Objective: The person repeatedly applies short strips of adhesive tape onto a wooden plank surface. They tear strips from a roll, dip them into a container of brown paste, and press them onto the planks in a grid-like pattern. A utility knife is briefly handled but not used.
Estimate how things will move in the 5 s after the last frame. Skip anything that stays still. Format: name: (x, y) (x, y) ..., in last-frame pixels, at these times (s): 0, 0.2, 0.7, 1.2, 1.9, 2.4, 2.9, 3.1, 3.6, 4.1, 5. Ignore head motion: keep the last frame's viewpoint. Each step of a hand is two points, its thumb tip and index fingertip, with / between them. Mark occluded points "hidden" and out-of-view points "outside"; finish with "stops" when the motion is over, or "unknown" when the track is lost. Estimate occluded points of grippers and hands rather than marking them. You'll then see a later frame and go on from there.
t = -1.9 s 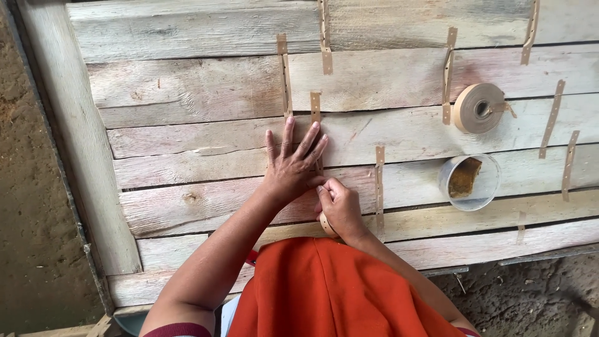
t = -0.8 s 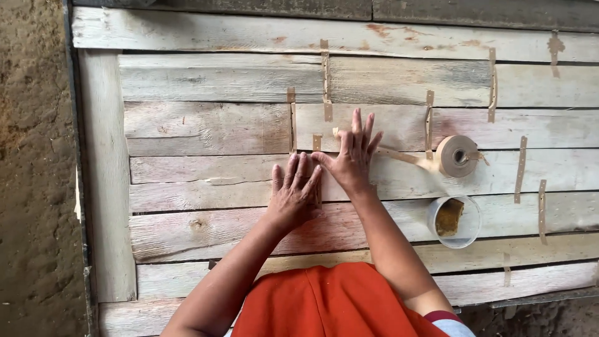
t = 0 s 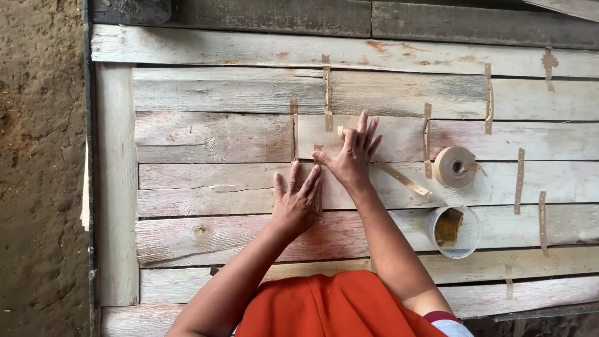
strip of perforated brown tape: (391, 171) (388, 164) (388, 157) (392, 162) (387, 156) (384, 155) (380, 174) (380, 187) (364, 220) (373, 237) (491, 233)
left hand: (320, 225)/(321, 178) (321, 223)/(320, 175) (321, 223)/(321, 175) (321, 221)/(316, 173) (319, 226)/(313, 170) (321, 228)/(316, 173) (311, 196)/(313, 170) (296, 192)/(310, 169) (334, 205)/(350, 168) (354, 251)/(356, 243) (450, 256)/(448, 249)
right hand: (311, 154)/(342, 137) (310, 142)/(342, 126) (310, 150)/(337, 131) (314, 161)/(340, 142) (317, 186)/(336, 165) (317, 206)/(334, 185) (306, 235)/(331, 214) (328, 232)/(342, 222) (358, 229)/(362, 221) (399, 250)/(398, 239) (530, 229)/(537, 219)

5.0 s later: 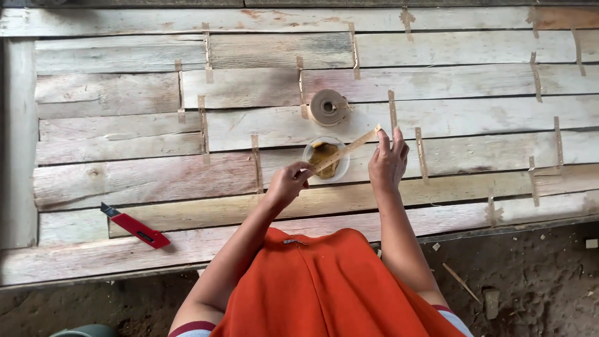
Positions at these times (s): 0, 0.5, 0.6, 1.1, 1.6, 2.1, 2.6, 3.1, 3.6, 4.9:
roll of brown paper tape: (328, 108) (328, 108) (328, 108) (328, 108) (328, 108) (327, 107) (322, 108) (179, 164) (169, 175) (169, 175)
clear plastic tub with brown contents: (326, 159) (326, 159) (326, 159) (325, 158) (248, 175) (243, 184) stops
strip of perforated brown tape: (344, 151) (344, 147) (346, 135) (321, 175) (251, 176) (320, 143) (334, 120) (130, 199) (83, 221) (96, 174)
left hand: (310, 174)/(312, 171) (320, 161)/(316, 160) (318, 162)/(315, 157) (333, 180)/(336, 171) (253, 195)/(259, 180) (317, 175)/(322, 174) (328, 158)/(329, 157) (143, 230)/(126, 215) (50, 265)/(35, 240) (90, 170)/(101, 162)
right hand: (381, 145)/(380, 133) (316, 192)/(315, 156) (319, 186)/(317, 159) (318, 185)/(313, 164) (253, 206)/(240, 187) (320, 142)/(316, 139) (315, 125)/(321, 111) (172, 196)/(166, 184) (144, 195)/(141, 185) (195, 181)/(204, 169)

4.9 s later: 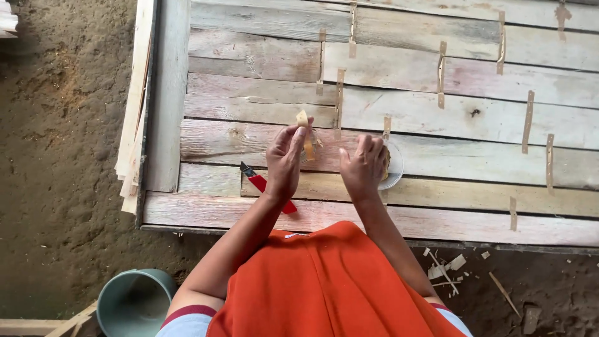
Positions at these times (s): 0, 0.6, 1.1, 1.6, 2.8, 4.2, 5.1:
clear plastic tub with brown contents: (383, 163) (256, 134) (245, 134) stops
strip of perforated brown tape: (306, 134) (197, 119) (230, 131) (226, 125) (200, 118) (207, 175) (213, 194)
left hand: (304, 129)/(311, 123) (191, 122)/(183, 101) (221, 136)/(218, 118) (228, 146)/(231, 127) (212, 123)/(212, 117) (211, 186)/(222, 178) (209, 205)/(228, 182)
right hand: (343, 153)/(359, 143) (255, 152)/(249, 150) (279, 152)/(274, 147) (233, 150)/(242, 139) (217, 162)/(233, 137) (206, 193)/(207, 189) (200, 214)/(200, 222)

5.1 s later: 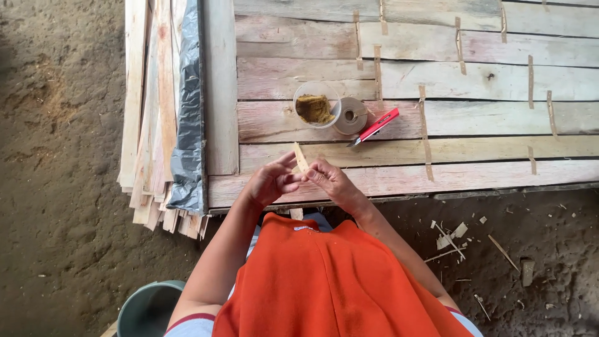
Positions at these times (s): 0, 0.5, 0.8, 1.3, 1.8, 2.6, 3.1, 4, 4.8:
strip of perforated brown tape: (300, 158) (307, 161) (301, 162) (303, 160) (303, 169) (304, 180) (303, 184) (302, 192) (306, 196)
left hand: (287, 175)/(298, 153) (300, 150)/(305, 151) (300, 145)/(297, 136) (297, 135)/(296, 132) (299, 136)/(297, 132) (303, 145)/(304, 132) (302, 151)/(303, 133) (303, 169)/(304, 134) (304, 178)/(306, 142)

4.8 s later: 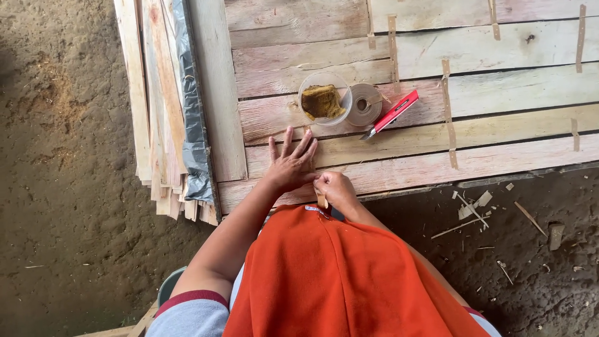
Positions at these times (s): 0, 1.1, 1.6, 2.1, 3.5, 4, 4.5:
strip of perforated brown tape: (321, 198) (343, 137) (328, 134) hidden (329, 170) (344, 167) (414, 124)
left hand: (318, 180)/(317, 142) (313, 173)/(305, 132) (315, 179)/(301, 133) (313, 180)/(303, 131) (311, 166)/(313, 143) (314, 154)/(323, 142) (377, 136)/(377, 132)
right hand: (317, 182)/(317, 187) (332, 142)/(344, 136) (306, 144)/(331, 136) (305, 128)/(334, 129) (317, 188)/(334, 171) (335, 177)/(348, 172) (401, 133)/(417, 128)

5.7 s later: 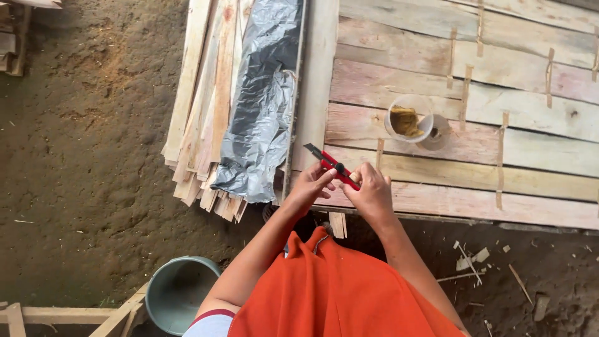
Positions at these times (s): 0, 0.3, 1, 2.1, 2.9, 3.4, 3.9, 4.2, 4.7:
red utility knife: (335, 168) (325, 161) (340, 91) outside outside stops
strip of perforated brown tape: (356, 177) (373, 168) (367, 104) outside outside (388, 5) outside outside outside
left hand: (336, 170)/(335, 163) (320, 152)/(325, 154) (347, 85)/(346, 87) outside outside outside outside outside outside
right hand: (342, 187)/(357, 182) (357, 171)/(372, 168) (344, 111)/(364, 110) outside outside outside outside outside outside

